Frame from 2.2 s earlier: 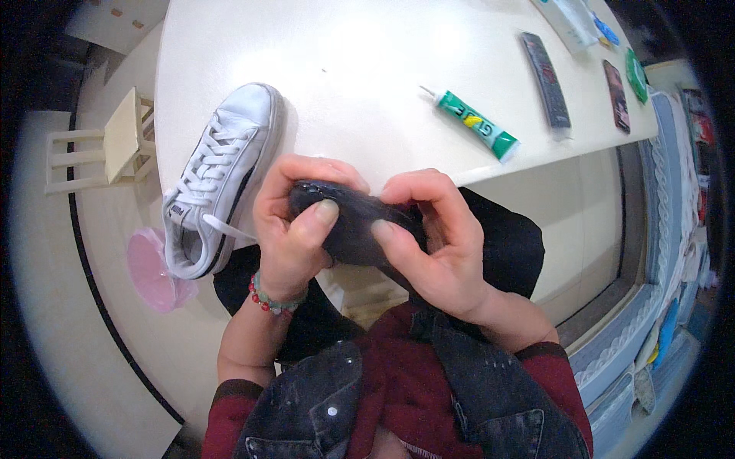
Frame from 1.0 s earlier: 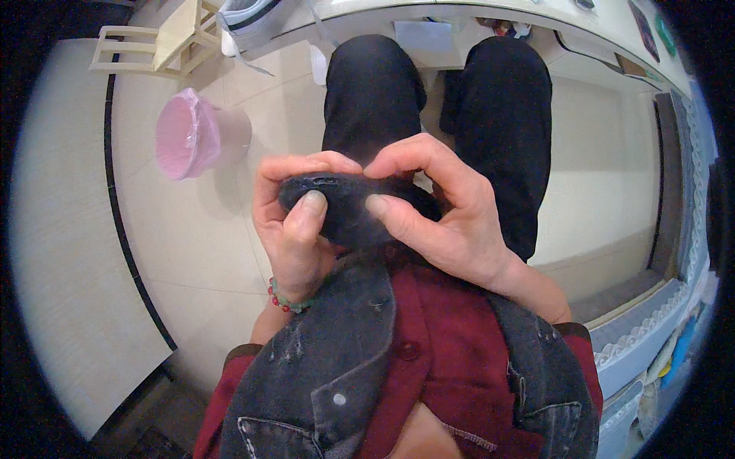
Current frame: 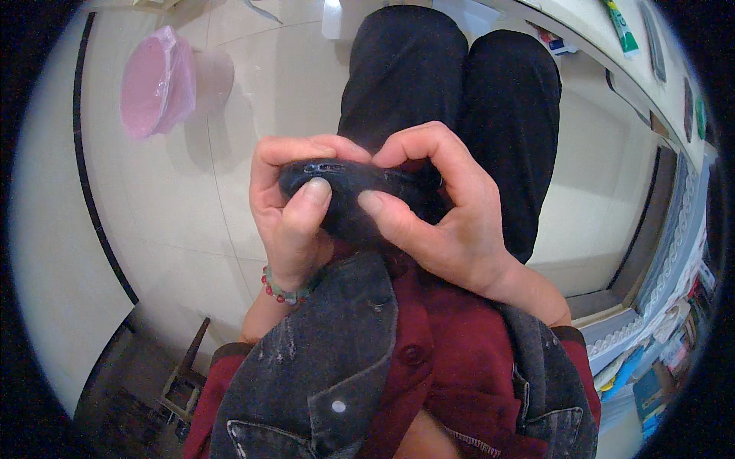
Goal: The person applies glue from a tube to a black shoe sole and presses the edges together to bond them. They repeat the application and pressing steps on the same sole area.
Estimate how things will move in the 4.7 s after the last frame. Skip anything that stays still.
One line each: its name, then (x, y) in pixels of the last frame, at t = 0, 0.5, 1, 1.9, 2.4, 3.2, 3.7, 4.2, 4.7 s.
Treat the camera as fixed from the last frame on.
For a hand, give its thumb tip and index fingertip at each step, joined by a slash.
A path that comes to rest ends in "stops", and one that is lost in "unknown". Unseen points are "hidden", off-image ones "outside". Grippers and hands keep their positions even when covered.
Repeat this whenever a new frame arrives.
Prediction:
black shoe: (358, 204) (364, 205) (366, 221) (377, 221) (380, 226) (384, 224) (389, 224) stops
left hand: (323, 187)/(322, 152) (325, 192)/(318, 156) (326, 213)/(315, 174) unknown
right hand: (379, 199)/(389, 164) (382, 193)/(391, 166) (386, 208)/(396, 184) (399, 211)/(402, 180) (398, 219)/(402, 185) (402, 214)/(408, 181) (407, 216)/(412, 183) (408, 216)/(414, 182) (418, 221)/(427, 187)

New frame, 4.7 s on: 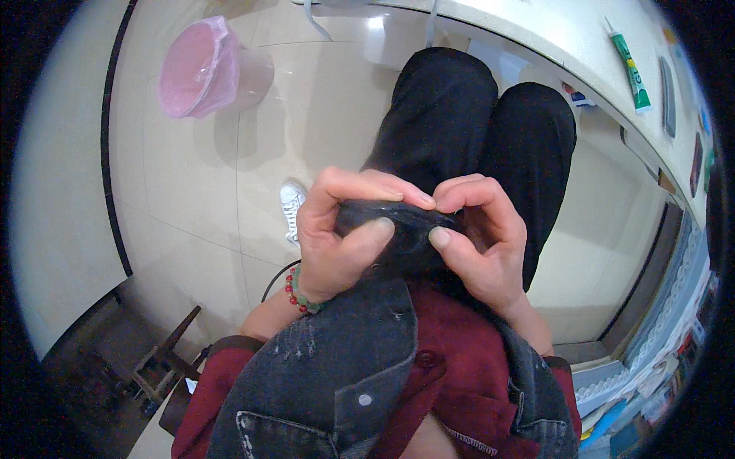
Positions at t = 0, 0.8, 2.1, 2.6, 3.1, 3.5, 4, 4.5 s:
black shoe: (405, 239) (426, 251) (424, 248) (417, 248) (418, 250) (421, 249) stops
left hand: (388, 223)/(384, 194) (404, 240)/(411, 212) (398, 238)/(411, 207) (380, 246)/(395, 210) (381, 248)/(393, 207) (376, 245)/(388, 203) (385, 242)/(396, 201) (381, 238)/(388, 197)
right hand: (430, 238)/(443, 209) (448, 252)/(463, 218) (448, 248)/(464, 215) (439, 250)/(450, 219) (434, 250)/(449, 219) stops

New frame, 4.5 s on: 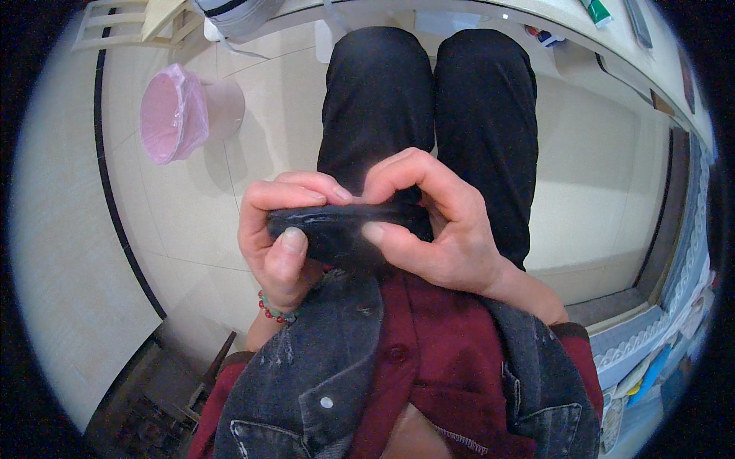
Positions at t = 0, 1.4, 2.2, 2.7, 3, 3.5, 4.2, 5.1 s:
black shoe: (349, 234) (350, 230) (349, 228) (348, 223) (351, 222) (352, 224) (354, 222) (363, 224)
left hand: (298, 238)/(308, 196) (292, 231)/(305, 192) (291, 230)/(304, 189) (289, 219)/(304, 180) (289, 218)/(305, 178) (291, 222)/(306, 183) (290, 213)/(305, 179) (293, 218)/(308, 180)
right hand: (371, 232)/(379, 200) (371, 224)/(373, 194) (368, 224)/(368, 193) (366, 222)/(365, 185) (369, 220)/(366, 182) (370, 219)/(366, 186) (372, 216)/(365, 182) (383, 217)/(367, 190)

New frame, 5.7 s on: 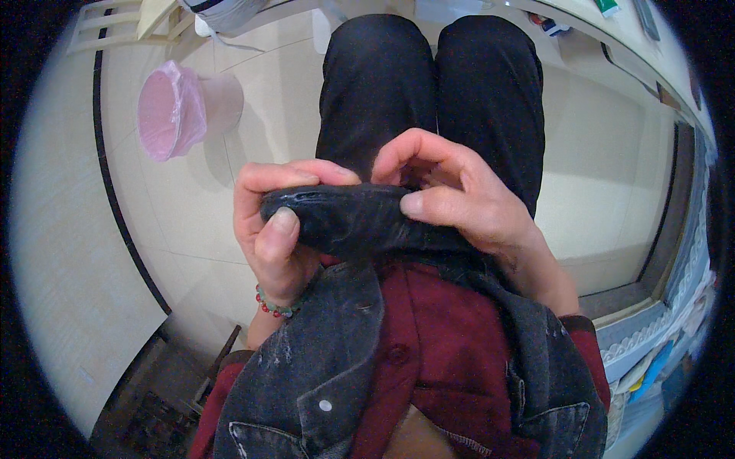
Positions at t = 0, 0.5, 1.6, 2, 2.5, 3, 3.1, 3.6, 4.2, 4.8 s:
black shoe: (362, 220) (349, 225) (346, 224) (346, 224) (345, 224) (345, 224) (345, 224) (344, 222) (348, 222) (343, 218)
left hand: (284, 217)/(300, 175) (284, 228)/(297, 182) (284, 228)/(298, 182) (285, 227)/(299, 181) (285, 226)/(300, 183) (288, 227)/(302, 183) (286, 226)/(301, 183) (288, 223)/(301, 182) (327, 221)/(314, 161) (326, 215)/(325, 180)
right hand: (403, 208)/(380, 175) (366, 233)/(364, 187) (360, 225)/(366, 188) (360, 220)/(367, 187) unknown

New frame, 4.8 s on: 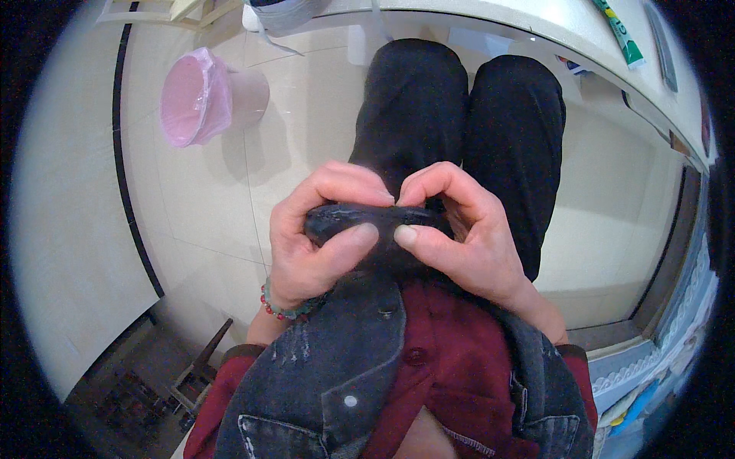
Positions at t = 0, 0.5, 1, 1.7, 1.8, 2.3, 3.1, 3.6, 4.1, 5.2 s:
black shoe: (385, 238) (415, 243) (427, 251) (406, 238) (403, 238) (400, 241) (404, 242) stops
green glue tube: (619, 32) (619, 32) (619, 32) (528, 208) (503, 232) (478, 237) (482, 232) stops
left hand: (370, 233)/(375, 200) (368, 236)/(373, 201) (373, 246)/(375, 210) (376, 244)/(381, 204) (373, 240)/(377, 203) (372, 237)/(374, 205) (378, 240)/(384, 209) (381, 245)/(388, 214) (380, 245)/(388, 214) (376, 243)/(383, 212)
right hand: (404, 240)/(406, 209) (479, 212)/(477, 153) (609, 19)/(626, 10) (514, 240)/(513, 191) (488, 257)/(489, 213) (475, 256)/(480, 218) (490, 255)/(485, 215) (492, 257)/(486, 214) stops

